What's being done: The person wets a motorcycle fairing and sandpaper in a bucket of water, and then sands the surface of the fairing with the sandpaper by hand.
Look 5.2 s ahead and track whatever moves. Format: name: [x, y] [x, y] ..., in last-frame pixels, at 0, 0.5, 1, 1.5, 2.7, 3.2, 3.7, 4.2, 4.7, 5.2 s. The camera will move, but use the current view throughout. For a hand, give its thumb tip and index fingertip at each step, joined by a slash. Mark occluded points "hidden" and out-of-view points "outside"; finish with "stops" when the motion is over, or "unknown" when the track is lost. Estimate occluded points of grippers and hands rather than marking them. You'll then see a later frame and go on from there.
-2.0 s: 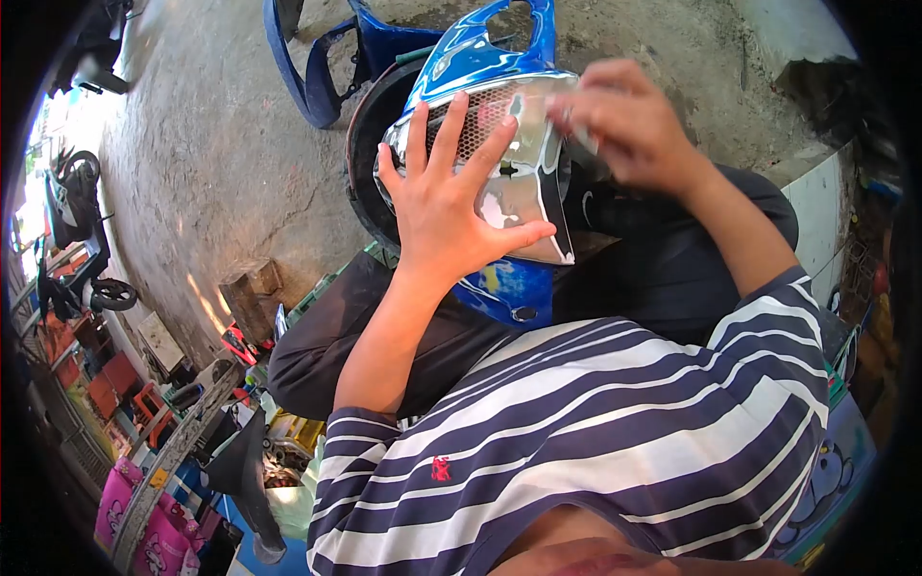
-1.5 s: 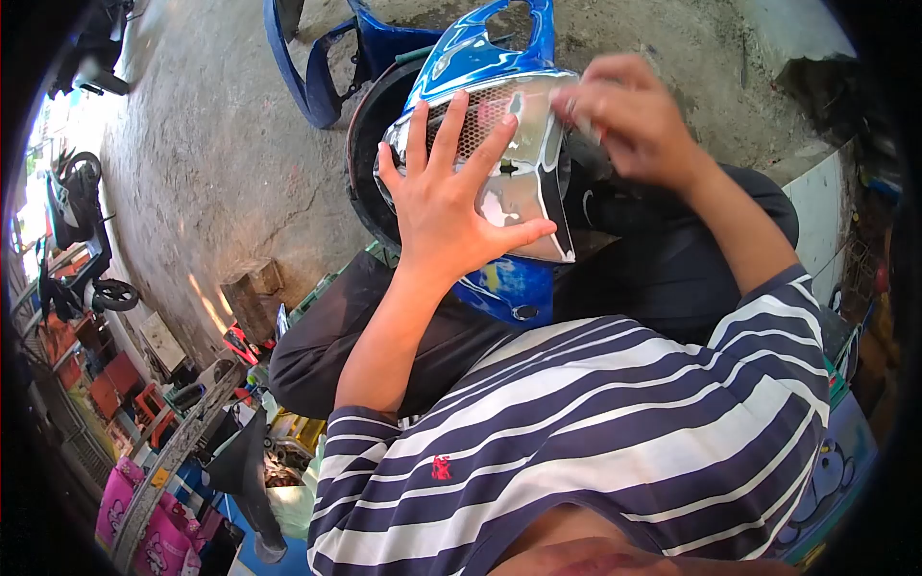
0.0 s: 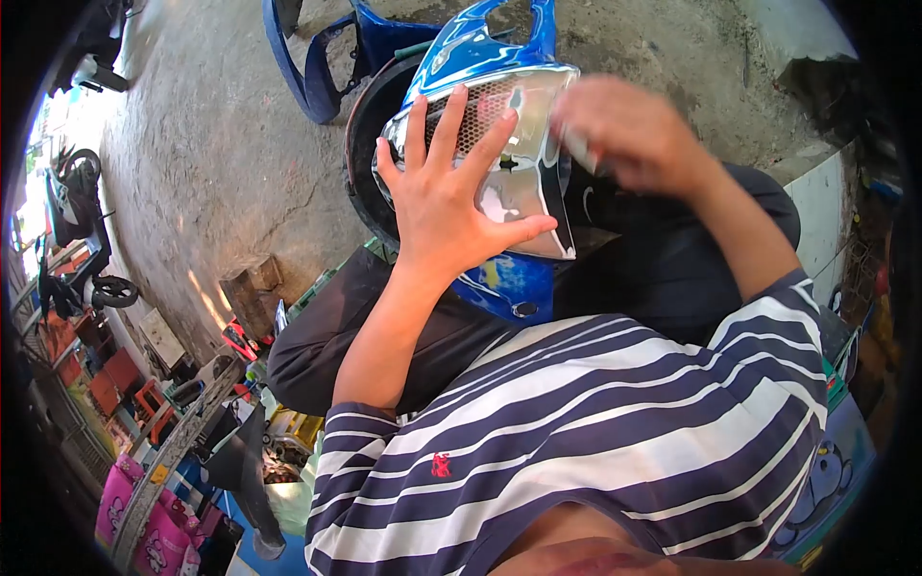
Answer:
folded piece of sandpaper: [578, 145] [564, 195] [558, 200] [571, 165] [563, 193] [566, 185] [581, 118] [582, 119] [574, 172] [562, 178]
right hand: [591, 144]/[572, 130] [580, 187]/[558, 176] [578, 193]/[556, 186] [585, 158]/[566, 148] [582, 178]/[565, 176] [577, 170]/[561, 162] [593, 124]/[575, 114] [589, 128]/[574, 110] [583, 162]/[564, 149] [578, 172]/[557, 161]

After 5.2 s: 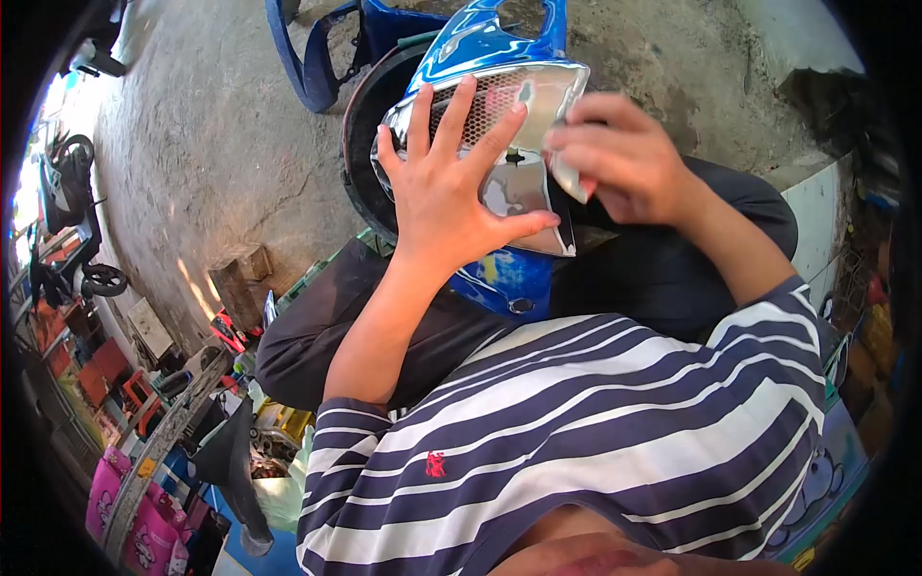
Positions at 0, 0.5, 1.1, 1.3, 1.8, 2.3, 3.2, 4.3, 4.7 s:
folded piece of sandpaper: [568, 173] [587, 106] [574, 151] [599, 81] [594, 95] [575, 161] [559, 177] [550, 139] [577, 143]
right hand: [583, 168]/[564, 155] [594, 122]/[580, 103] [588, 144]/[561, 126] [606, 89]/[583, 68] [604, 104]/[580, 82] [587, 155]/[580, 140] [577, 176]/[550, 153] [574, 153]/[563, 121] [588, 143]/[569, 113]

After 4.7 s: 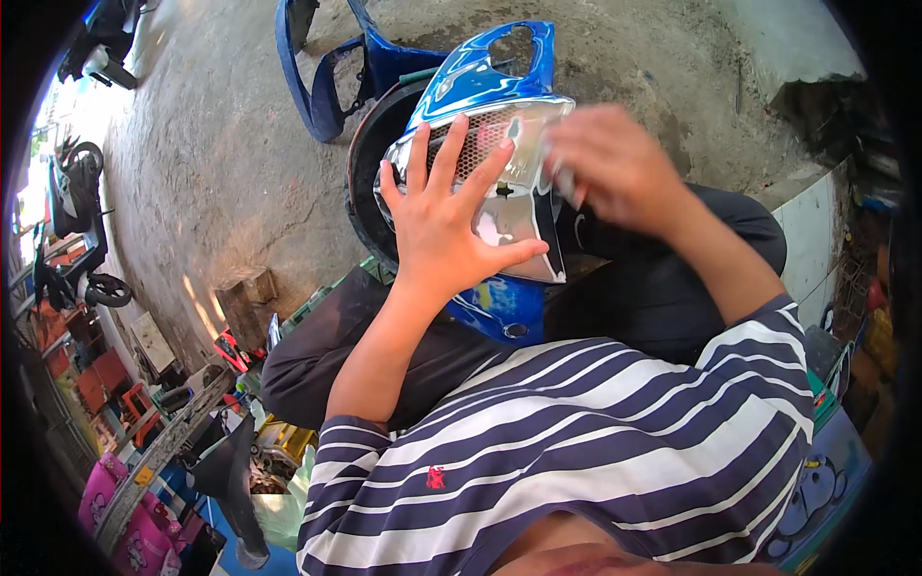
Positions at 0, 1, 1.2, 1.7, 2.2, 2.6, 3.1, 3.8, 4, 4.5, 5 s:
folded piece of sandpaper: [562, 177] [552, 219] [569, 178] [581, 140] [558, 216] [574, 154] [583, 135] [568, 178] [569, 173] [584, 132] [586, 125]
left hand: [535, 246]/[513, 149] [524, 269]/[507, 147] stops
right hand: [573, 176]/[553, 149] [570, 212]/[542, 208] [578, 183]/[552, 165] [590, 145]/[566, 125] [569, 214]/[541, 202] [587, 160]/[559, 143] [585, 148]/[566, 122] [582, 170]/[556, 159] [580, 172]/[550, 159] [584, 157]/[563, 133] [593, 141]/[579, 117]

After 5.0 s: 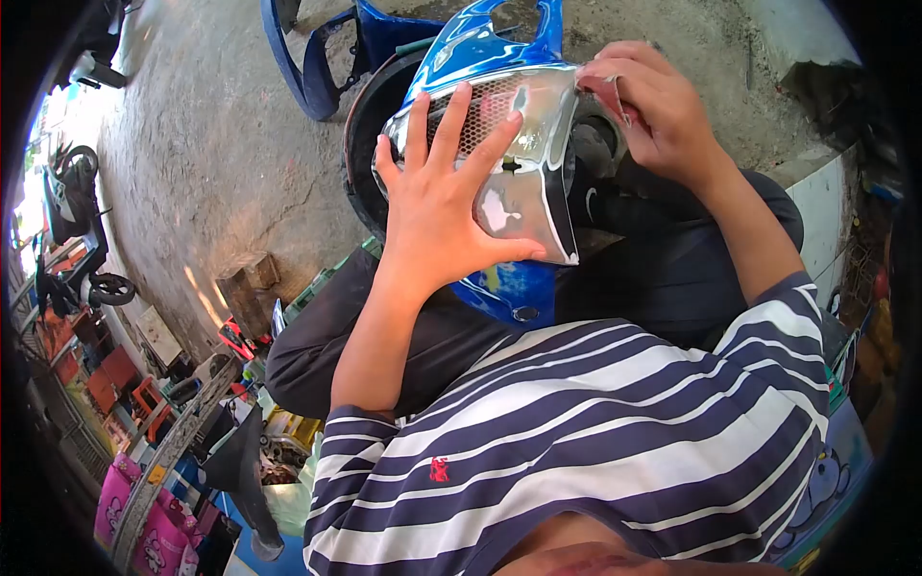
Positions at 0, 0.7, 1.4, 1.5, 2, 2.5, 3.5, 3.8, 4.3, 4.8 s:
folded piece of sandpaper: [604, 95] [593, 147] [587, 162] [594, 143] [582, 165] [585, 161] [579, 191] [574, 201] [599, 117] [602, 110]
right hand: [610, 112]/[596, 86] [584, 145]/[575, 128] [592, 151]/[574, 141] [596, 145]/[580, 127] [586, 160]/[574, 153] [587, 152]/[577, 145] [580, 182]/[568, 173] [577, 194]/[561, 185] [595, 136]/[579, 108] [596, 116]/[581, 93]

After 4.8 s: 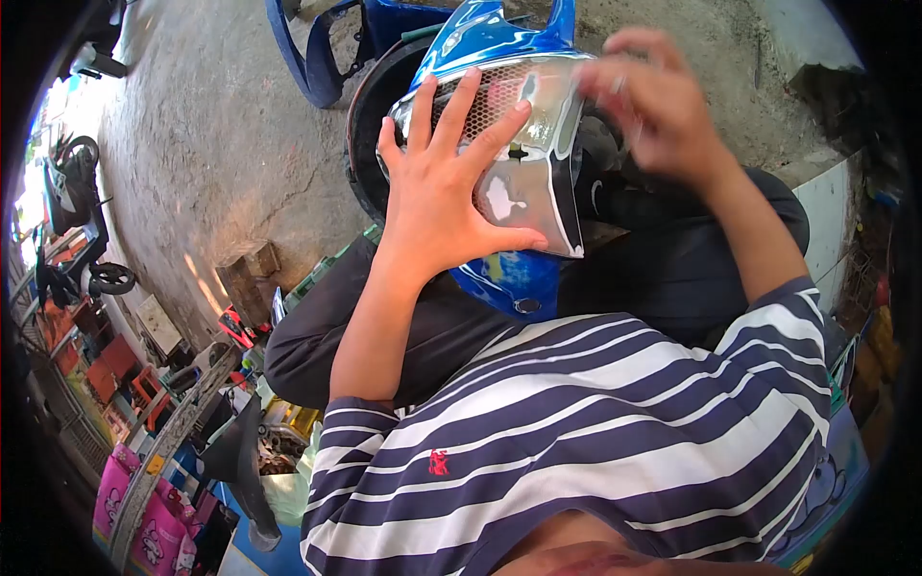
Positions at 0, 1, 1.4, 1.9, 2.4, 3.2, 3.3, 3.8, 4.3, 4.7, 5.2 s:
folded piece of sandpaper: [614, 101] [578, 190] [606, 114] [583, 182] [588, 161] [615, 110] [583, 202] [615, 120] [618, 95] [590, 166] [615, 105]
right hand: [607, 107]/[593, 83] [586, 190]/[567, 178] [601, 126]/[583, 100] [582, 165]/[564, 147] [583, 157]/[568, 140] [603, 122]/[591, 103] [585, 201]/[570, 191] [596, 135]/[583, 116] [608, 97]/[591, 80] [593, 158]/[572, 146] [601, 102]/[593, 90]

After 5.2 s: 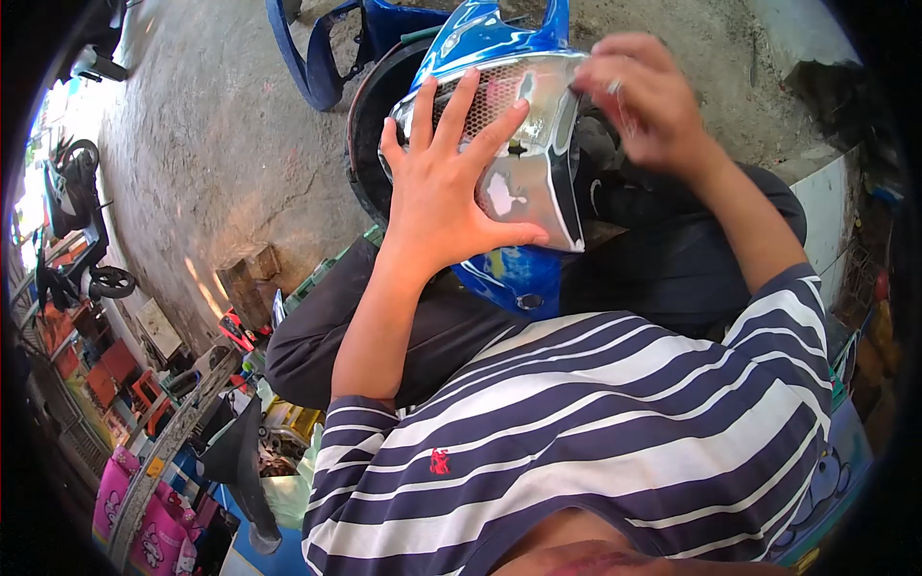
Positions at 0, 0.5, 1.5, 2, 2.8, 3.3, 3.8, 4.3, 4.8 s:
folded piece of sandpaper: [609, 101] [606, 115] [591, 150] [614, 81] [609, 91] [596, 138] [590, 147] [592, 140] [609, 100]
right hand: [596, 99]/[587, 87] [593, 110]/[580, 96] [588, 153]/[574, 132] [598, 89]/[587, 75] [603, 106]/[587, 80] [590, 134]/[572, 116] [588, 136]/[569, 131] [582, 124]/[570, 121] [596, 100]/[587, 88]

